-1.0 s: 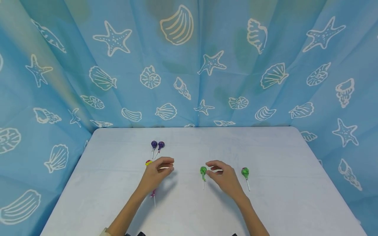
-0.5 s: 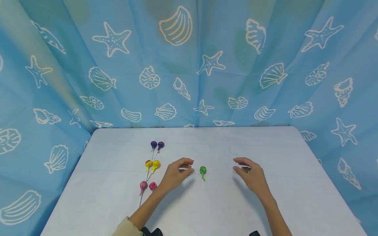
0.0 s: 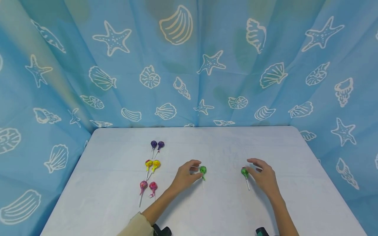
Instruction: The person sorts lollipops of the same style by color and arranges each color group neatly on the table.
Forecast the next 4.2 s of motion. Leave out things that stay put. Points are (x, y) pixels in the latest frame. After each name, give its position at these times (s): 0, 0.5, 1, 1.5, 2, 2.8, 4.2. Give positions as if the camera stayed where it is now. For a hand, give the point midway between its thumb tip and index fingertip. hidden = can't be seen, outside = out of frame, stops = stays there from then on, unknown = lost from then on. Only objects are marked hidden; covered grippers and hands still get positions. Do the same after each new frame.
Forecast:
green lollipop: (203, 172) (203, 171) (197, 167) (183, 152) (176, 147) stops
green lollipop: (245, 173) (245, 172) (245, 173) (245, 172) (244, 172) (231, 162) (184, 146)
left hand: (205, 166) (207, 167) (201, 162) (186, 149) (180, 144) stops
right hand: (248, 162) (246, 165) (246, 166) (246, 167) (246, 167) (232, 159) (187, 143)

